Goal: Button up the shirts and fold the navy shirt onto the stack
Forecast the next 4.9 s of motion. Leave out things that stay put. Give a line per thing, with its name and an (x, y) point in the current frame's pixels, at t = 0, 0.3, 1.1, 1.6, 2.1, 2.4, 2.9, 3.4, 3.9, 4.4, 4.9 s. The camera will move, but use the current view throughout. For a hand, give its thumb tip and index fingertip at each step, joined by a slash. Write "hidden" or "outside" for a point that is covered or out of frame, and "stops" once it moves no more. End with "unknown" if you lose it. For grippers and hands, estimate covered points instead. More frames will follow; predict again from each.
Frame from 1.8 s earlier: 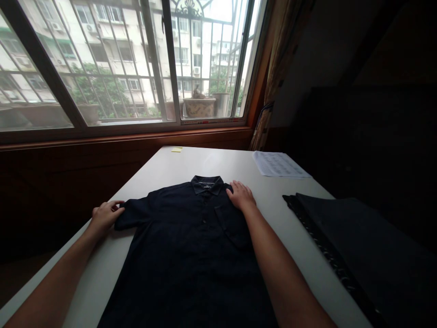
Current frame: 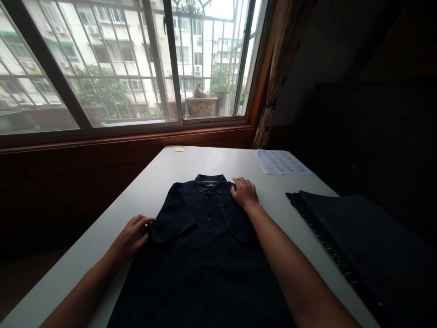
left hand: (150, 232)/(157, 221) (150, 230)/(155, 226) (147, 233)/(158, 224) (150, 239)/(167, 232) (152, 253)/(169, 245) (154, 254)/(168, 249) (154, 243)/(164, 239) (154, 245)/(159, 249) (153, 245)/(159, 249) (151, 245)/(159, 247) (159, 249)/(171, 234)
right hand: (233, 187)/(233, 180) (203, 191)/(203, 186) (191, 217)/(189, 198) (171, 209)/(172, 198) (167, 200)/(171, 189) (167, 199)/(171, 187) (167, 211)/(167, 200) (164, 202)/(168, 190) (164, 194)/(169, 185) (164, 193)/(167, 182) (217, 200)/(217, 188)

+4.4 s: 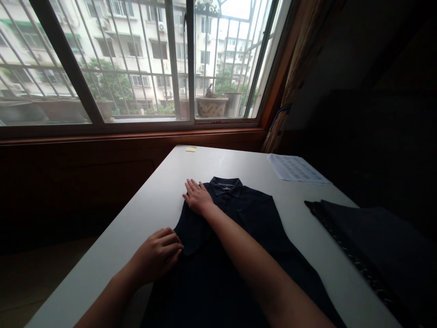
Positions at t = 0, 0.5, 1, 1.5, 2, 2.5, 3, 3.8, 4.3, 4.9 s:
left hand: (178, 251)/(186, 253) (185, 255)/(197, 239) (228, 232)/(232, 218) (237, 212)/(237, 199) (228, 209)/(230, 203) (227, 207)/(228, 199) (226, 193)/(225, 195) (225, 192)/(224, 192) stops
right hand: (184, 195)/(185, 183) (239, 206)/(238, 193) (255, 224)/(255, 208) (258, 224)/(257, 209) unknown

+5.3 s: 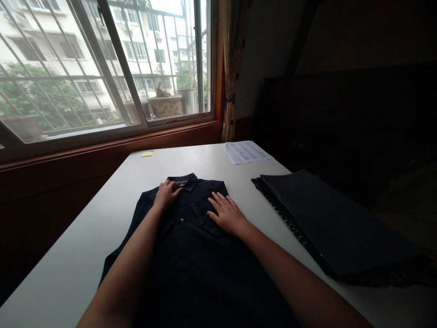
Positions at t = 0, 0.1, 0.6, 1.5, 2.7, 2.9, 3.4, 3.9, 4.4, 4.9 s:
navy button-up shirt: (188, 254) (188, 254) (188, 254) (188, 254) (188, 254) (188, 254) (187, 252) (186, 251) (184, 245) (178, 244)
left hand: (181, 189)/(179, 188) (182, 189)/(179, 188) (181, 189)/(178, 188) (181, 189)/(178, 188) (177, 187)/(177, 186) (166, 186)/(166, 182) (156, 189)/(151, 190) (151, 187)/(149, 189) (133, 189)/(131, 192) (102, 199)/(98, 205)
right hand: (208, 213)/(209, 199) (210, 212)/(210, 199) (199, 257)/(197, 230) (241, 305)/(233, 260) (266, 287)/(262, 260) (267, 280)/(264, 258) (268, 281)/(266, 251) (266, 277)/(262, 249) (243, 239)/(239, 220) (217, 198)/(218, 193)

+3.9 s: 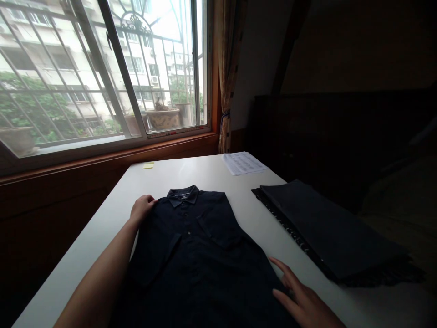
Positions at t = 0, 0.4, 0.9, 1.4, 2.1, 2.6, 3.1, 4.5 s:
navy button-up shirt: (195, 266) (193, 259) (187, 259) (191, 259) (197, 265) (196, 265) (196, 265) (184, 272)
left hand: (156, 201)/(154, 203) (138, 203)/(135, 207) (106, 215)/(101, 222) (103, 246)/(96, 236) (115, 303)/(120, 298) (106, 296)/(112, 289) unknown
right hand: (277, 286)/(270, 259) (252, 249)/(245, 231) (224, 210)/(223, 205) (263, 237)/(257, 223) (273, 225)/(266, 213) (277, 231)/(272, 215) (268, 279)/(262, 254) (251, 255)/(243, 232)

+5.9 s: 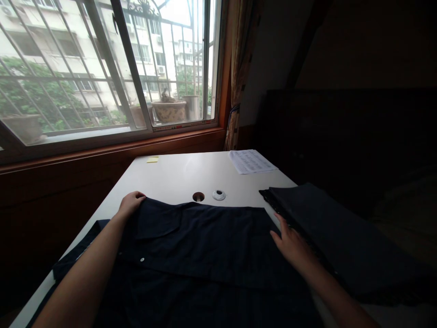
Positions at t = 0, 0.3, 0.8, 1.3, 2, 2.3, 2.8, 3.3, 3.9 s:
navy button-up shirt: (190, 271) (191, 272) (191, 268) (192, 259) (188, 263) stops
left hand: (145, 198)/(145, 198) (145, 198)/(146, 198) (141, 195)/(142, 196) (145, 191)/(146, 188) (177, 208)/(177, 196) stops
right hand: (274, 230)/(275, 215) (264, 215)/(263, 206) (253, 202)/(254, 205) (236, 193)/(234, 190) (216, 211)/(219, 199) (238, 206)/(240, 199) (198, 227)/(204, 210) (257, 219)/(258, 206) (215, 281)/(215, 248)

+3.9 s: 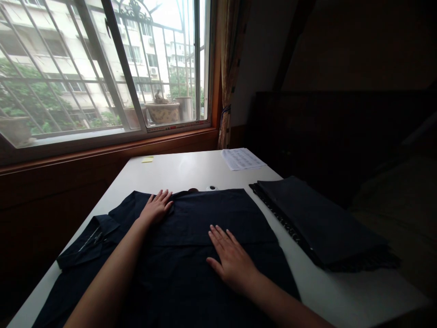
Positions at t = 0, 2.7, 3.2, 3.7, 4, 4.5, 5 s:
navy button-up shirt: (184, 254) (193, 258) (196, 259) (197, 259) (197, 260) (186, 260) (184, 259)
right hand: (208, 261)/(208, 234) (294, 263)/(284, 242) (301, 260)/(295, 241) (300, 262)/(293, 245) (302, 261)/(295, 244) (288, 252)/(280, 236) (267, 243)/(260, 227)

